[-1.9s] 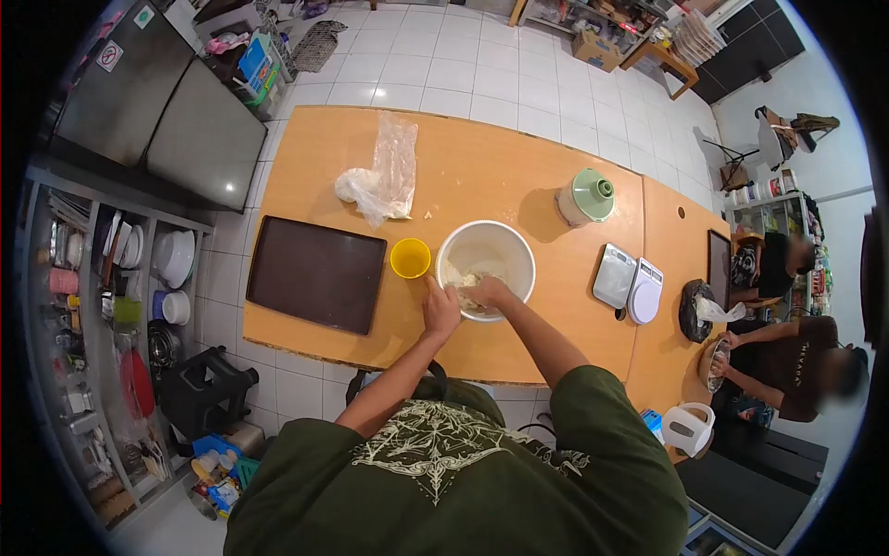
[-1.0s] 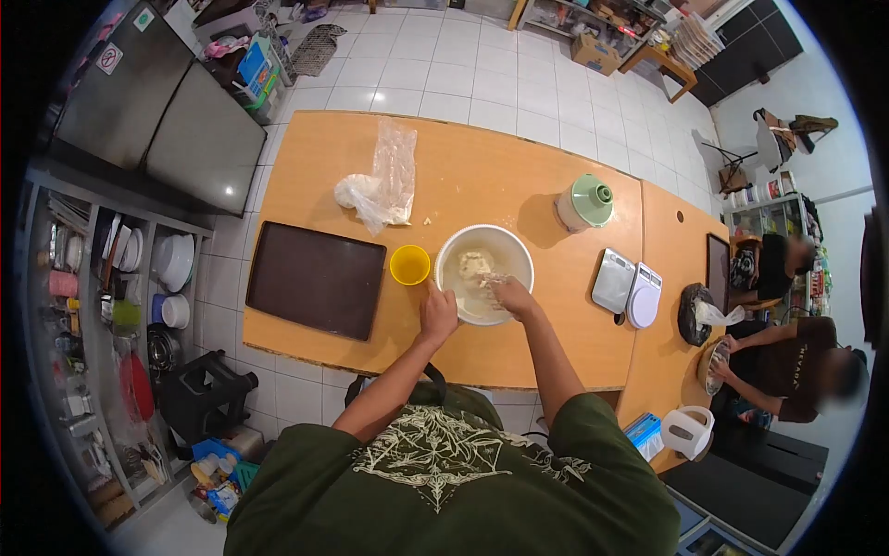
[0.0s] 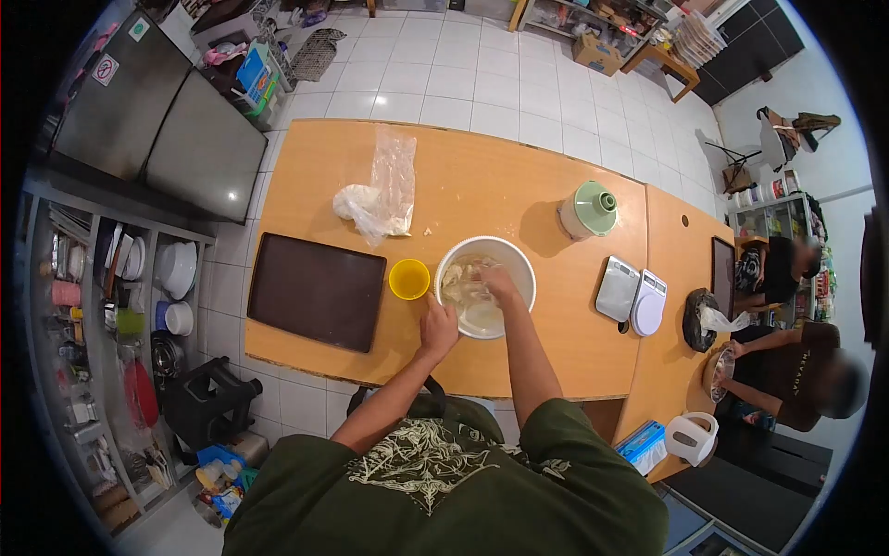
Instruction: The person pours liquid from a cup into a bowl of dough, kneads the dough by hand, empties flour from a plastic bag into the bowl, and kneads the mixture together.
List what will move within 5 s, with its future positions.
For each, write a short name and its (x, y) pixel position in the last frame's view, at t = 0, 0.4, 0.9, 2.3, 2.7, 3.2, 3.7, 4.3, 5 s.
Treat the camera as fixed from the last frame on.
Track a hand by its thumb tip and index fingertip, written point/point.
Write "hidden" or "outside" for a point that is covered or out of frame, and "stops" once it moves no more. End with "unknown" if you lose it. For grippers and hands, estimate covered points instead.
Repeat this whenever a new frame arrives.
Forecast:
lump of dough: (465, 279) (460, 282) (457, 294) (461, 286) (457, 294) (459, 286) (466, 287) (460, 286) (463, 306)
right hand: (480, 262)/(471, 266) (479, 259)/(475, 252) (456, 312)/(460, 309) (466, 255)/(470, 256) (456, 304)/(467, 299) (451, 289)/(454, 293) (487, 290)/(490, 285) (472, 284)/(480, 281) (452, 307)/(457, 295)

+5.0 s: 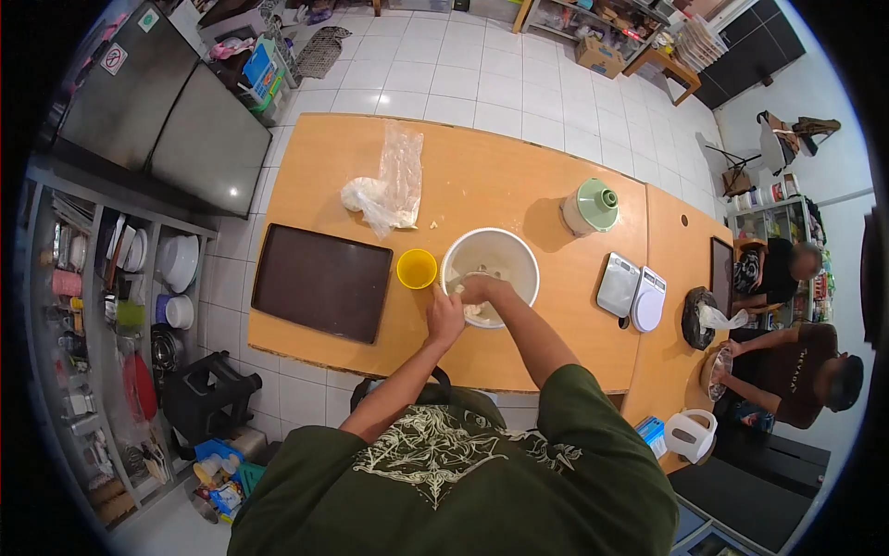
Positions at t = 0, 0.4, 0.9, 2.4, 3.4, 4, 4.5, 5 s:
lump of dough: (468, 297) (480, 290) (469, 294) (472, 280) (478, 291) (482, 285) (478, 289) (471, 294)
right hand: (457, 298)/(462, 287) (489, 289)/(492, 272) (468, 300)/(478, 292) (485, 263)/(474, 270) (478, 308)/(486, 301) (468, 260)/(474, 267) (492, 269)/(497, 273) (478, 287)/(482, 280)

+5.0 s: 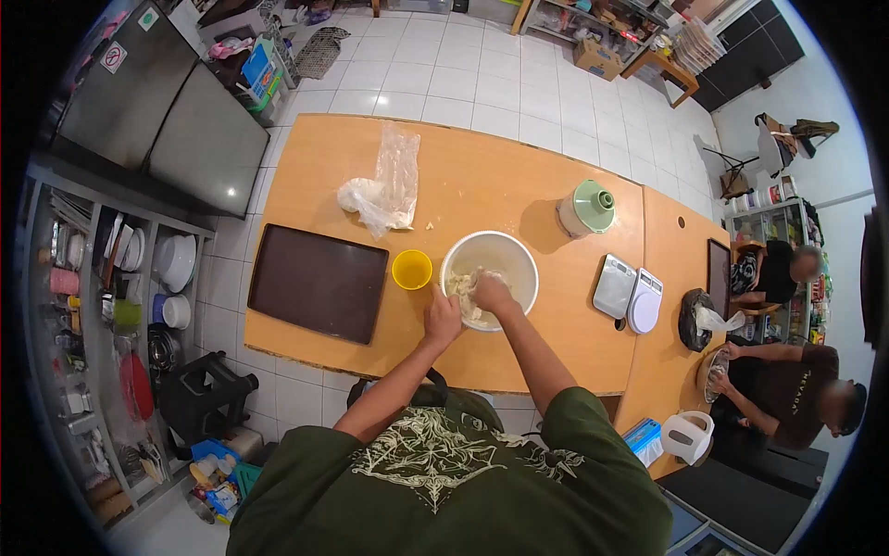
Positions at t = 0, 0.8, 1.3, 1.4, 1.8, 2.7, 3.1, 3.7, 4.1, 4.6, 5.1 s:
lump of dough: (467, 295) (464, 286) (467, 282) (468, 283) (457, 286) (464, 278) (457, 279) (460, 275) (460, 271) (464, 288) (464, 288)
left hand: (452, 292)/(441, 285) (451, 293)/(440, 286) (452, 292)/(441, 286) (451, 292)/(441, 288) (449, 291)/(434, 283) (450, 294)/(435, 288) (451, 295)/(436, 285) (460, 296)/(445, 290) (437, 309)/(430, 310) (372, 215)/(367, 217) (385, 171)/(371, 157)
right hand: (473, 288)/(477, 281) (467, 248)/(458, 254) (488, 257)/(491, 256) (481, 255)/(482, 254) (455, 303)/(459, 301) (487, 276)/(491, 276) (462, 287)/(467, 288) (460, 269)/(461, 278) (452, 281)/(461, 278) (426, 222)/(435, 217) (396, 195)/(408, 180)

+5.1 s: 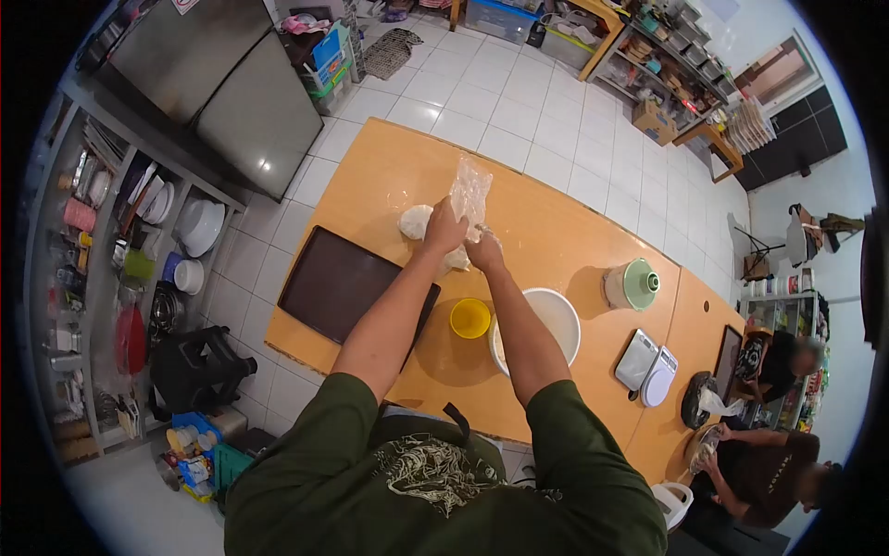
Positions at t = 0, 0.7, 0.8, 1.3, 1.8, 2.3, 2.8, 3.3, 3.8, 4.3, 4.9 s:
clear plastic flour bag: (467, 208) (472, 220) (479, 218) (568, 235) (540, 335) (508, 345) (525, 338) (549, 350) (560, 349) (574, 348) (575, 347)
left hand: (462, 210)/(449, 191) (457, 220)/(454, 218) (465, 216)/(460, 214) (567, 245)/(559, 238) (567, 334)/(560, 328) (533, 321)/(530, 312) (541, 341)/(523, 322) (555, 330)/(540, 332) (564, 326)/(551, 331) (586, 332)/(568, 324) (570, 360)/(560, 339)
right hand: (464, 235)/(477, 221) (466, 237)/(465, 241) (472, 234)/(470, 237) (533, 281)/(540, 260) (494, 367)/(496, 349) (502, 376)/(494, 369) (540, 362)/(526, 354) (590, 373)/(546, 367) (571, 379)/(590, 365) (598, 376)/(603, 364) (593, 371)/(602, 357)

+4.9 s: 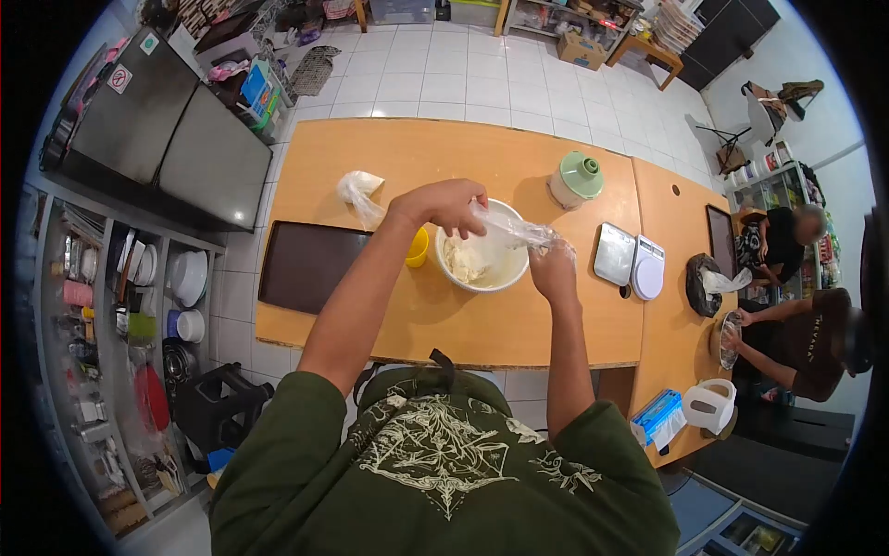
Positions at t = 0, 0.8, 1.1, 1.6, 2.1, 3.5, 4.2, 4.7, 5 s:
clear plastic flour bag: (508, 229) (508, 222) (484, 223) (427, 180) (378, 176) (405, 175) stops
lump of dough: (465, 259) (465, 259) (465, 259) (465, 259) (465, 259) (458, 260) (468, 272) stops
white mixing bowl: (483, 246) (483, 246) (483, 246) (483, 246) (483, 246) (481, 252) (487, 263) stops
left hand: (486, 226)/(476, 215) (501, 246)/(495, 198) (487, 233)/(484, 217) (406, 179)/(404, 175) (369, 170)/(354, 174) (453, 270)/(439, 270) stops
right hand: (529, 242)/(536, 227) (526, 224)/(523, 212) (496, 231)/(495, 216) (455, 199)/(464, 181) (412, 185)/(416, 177) (463, 268)/(463, 259) (453, 267)/(461, 259) (461, 292)/(470, 288) (457, 273)/(461, 271)

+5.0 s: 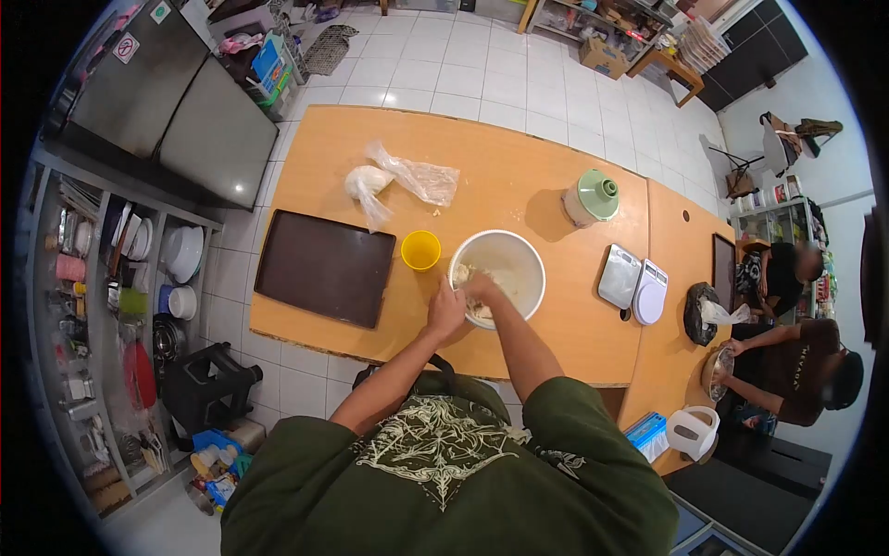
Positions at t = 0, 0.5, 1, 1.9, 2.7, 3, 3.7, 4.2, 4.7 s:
lump of dough: (471, 289) (480, 289) (470, 291) (473, 283) (482, 269) (474, 269) (482, 274) (476, 278) (478, 266)
right hand: (462, 283)/(466, 280) (496, 275)/(486, 263) (462, 296)/(470, 287) (467, 286)/(479, 281) (508, 259)/(515, 252) (465, 261)/(476, 257) (474, 259)/(480, 253) (479, 294)/(489, 289) (481, 252)/(472, 253)

